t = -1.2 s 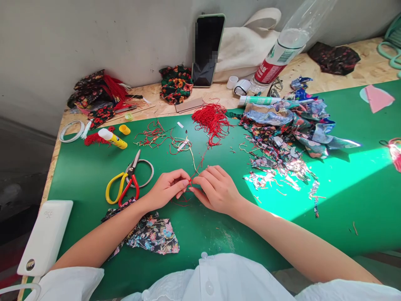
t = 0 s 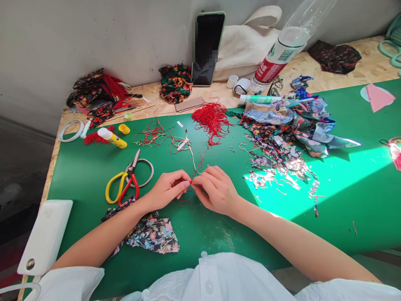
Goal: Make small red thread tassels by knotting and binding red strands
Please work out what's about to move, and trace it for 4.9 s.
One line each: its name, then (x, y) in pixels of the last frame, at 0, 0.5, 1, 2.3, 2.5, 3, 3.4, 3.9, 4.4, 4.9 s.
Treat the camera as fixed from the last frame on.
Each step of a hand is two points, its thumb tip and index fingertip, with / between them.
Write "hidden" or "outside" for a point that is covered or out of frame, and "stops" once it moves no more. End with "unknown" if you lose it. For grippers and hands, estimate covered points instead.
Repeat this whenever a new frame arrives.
small red thread bundle (tassel): (190, 182) (191, 184) (191, 185) (192, 191) (191, 191) (192, 198) (186, 192) (184, 200) stops
left hand: (191, 182)/(189, 187) (191, 184)/(190, 188) (191, 185)/(189, 190) (192, 188)/(192, 194) (192, 188)/(191, 195) (193, 195)/(192, 202) (179, 176)/(179, 185) (186, 176)/(184, 183) stops
right hand: (194, 183)/(194, 185) (195, 183)/(196, 186) (194, 184)/(196, 188) (192, 187)/(199, 192) (191, 188)/(197, 192) (189, 208)/(193, 198) (188, 201)/(195, 201) (191, 208)/(198, 207) (201, 163)/(206, 162) (203, 165)/(207, 167)

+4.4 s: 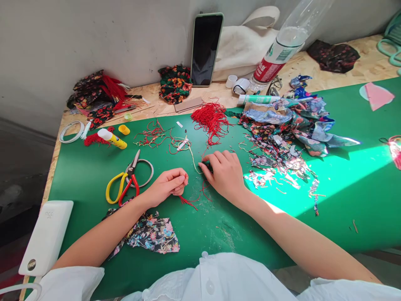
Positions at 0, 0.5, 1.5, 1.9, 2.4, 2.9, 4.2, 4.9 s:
small red thread bundle (tassel): (185, 200) (185, 200) (183, 198) (182, 197) (181, 196) (181, 196) (187, 191) (187, 193)
left hand: (187, 176)/(184, 184) (187, 176)/(183, 184) (187, 178)/(190, 186) (186, 175)/(187, 182) (188, 177)/(189, 186) (187, 176)/(188, 185) (191, 181)/(187, 189) (191, 183)/(187, 191)
right hand: (201, 163)/(206, 162) (203, 165)/(206, 167) (197, 176)/(199, 182) (204, 171)/(204, 178) (193, 179)/(195, 184) (193, 181)/(194, 183) (194, 184)/(193, 185) (193, 185)/(194, 187)

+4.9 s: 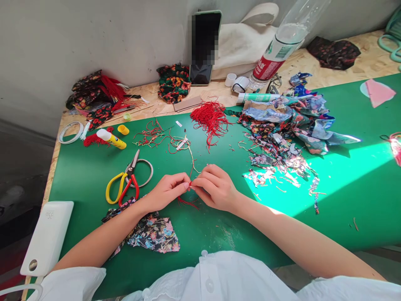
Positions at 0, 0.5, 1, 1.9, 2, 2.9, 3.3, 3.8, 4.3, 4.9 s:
small red thread bundle (tassel): (187, 192) (187, 199) (188, 200) (188, 200) (188, 200) (188, 200) (188, 199) (191, 201) (187, 193) (187, 192)
loose red thread strand: hidden hidden hidden hidden hidden hidden (210, 142) (210, 145) (212, 149) (201, 164)
left hand: (190, 182)/(186, 191) (190, 185)/(183, 193) (191, 186)/(187, 194) (192, 188)/(191, 197) (192, 187)/(191, 196) (192, 188)/(188, 196) (191, 187)/(189, 194) (191, 194)/(190, 201) (183, 182)/(186, 190) (188, 183)/(188, 194)
right hand: (192, 185)/(194, 187) (188, 190)/(193, 184) (191, 185)/(198, 190) (191, 187)/(199, 193) (191, 187)/(198, 193) (192, 188)/(197, 193) (209, 157)/(208, 154) (215, 147)/(217, 148) (214, 153)/(212, 155) (194, 183)/(193, 185)

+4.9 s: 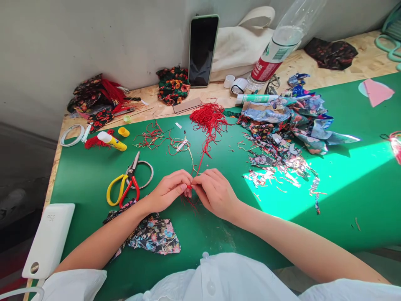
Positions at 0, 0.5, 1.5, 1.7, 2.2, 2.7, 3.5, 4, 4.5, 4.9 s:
loose red thread strand: (200, 166) (196, 169) (195, 170) (194, 171) (194, 172) (194, 172) (193, 174) (193, 174) stops
left hand: (188, 185)/(188, 195) (183, 175)/(184, 184) (185, 176)/(188, 184) (185, 175)/(186, 183) (191, 181)/(189, 190) (191, 183)/(191, 189) (186, 176)/(186, 182) (186, 183)/(187, 190) (174, 168)/(174, 176) (176, 167)/(175, 176)
right hand: (194, 184)/(193, 186) (194, 186)/(190, 183) (193, 185)/(192, 189) (191, 188)/(191, 191) (194, 185)/(193, 190) (195, 184)/(194, 189) (197, 184)/(193, 180) (189, 186)/(191, 185) (186, 198)/(197, 199) (185, 212)/(200, 208)

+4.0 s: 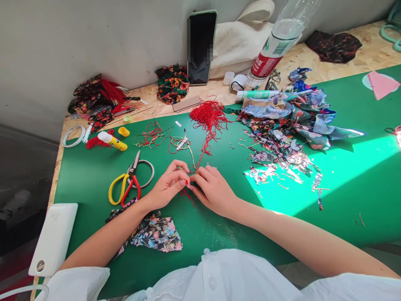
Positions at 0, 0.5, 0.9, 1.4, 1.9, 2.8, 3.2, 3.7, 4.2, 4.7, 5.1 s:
loose red thread strand: (193, 172) (190, 174) (190, 174) (189, 176) (192, 178) (184, 172) (188, 175) hidden hidden hidden hidden
left hand: (186, 181)/(188, 188) (174, 166)/(174, 174) (176, 165)/(175, 174) (178, 167)/(177, 176) (189, 178)/(189, 186) (183, 168)/(184, 175) (184, 173)/(186, 181) (188, 178)/(188, 186) (190, 179)/(188, 186) stops
right hand: (190, 184)/(191, 183) (187, 196)/(198, 197) (186, 210)/(201, 206) (194, 182)/(197, 184) (199, 178)/(198, 182) (187, 193)/(192, 194) (193, 186)/(194, 188) (194, 182)/(194, 185) stops

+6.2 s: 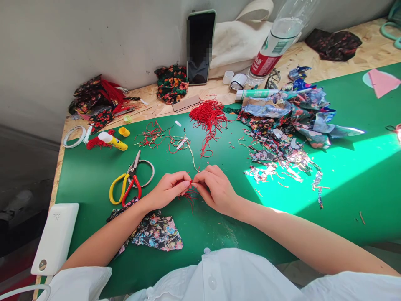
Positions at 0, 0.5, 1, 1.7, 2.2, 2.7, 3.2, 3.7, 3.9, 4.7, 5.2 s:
small red thread bundle (tassel): (190, 186) (191, 186) (191, 186) (191, 186) (188, 192) (189, 186) (190, 186) (190, 192) stops
right hand: (194, 182)/(195, 185) (193, 184)/(194, 184) (194, 183)/(195, 186) (194, 182)/(194, 185) (192, 185)/(189, 183) (192, 185)/(195, 184) (195, 182)/(195, 186) (190, 187)/(193, 185) (189, 189)/(191, 185) (192, 187)/(195, 191) (194, 185)/(196, 191)

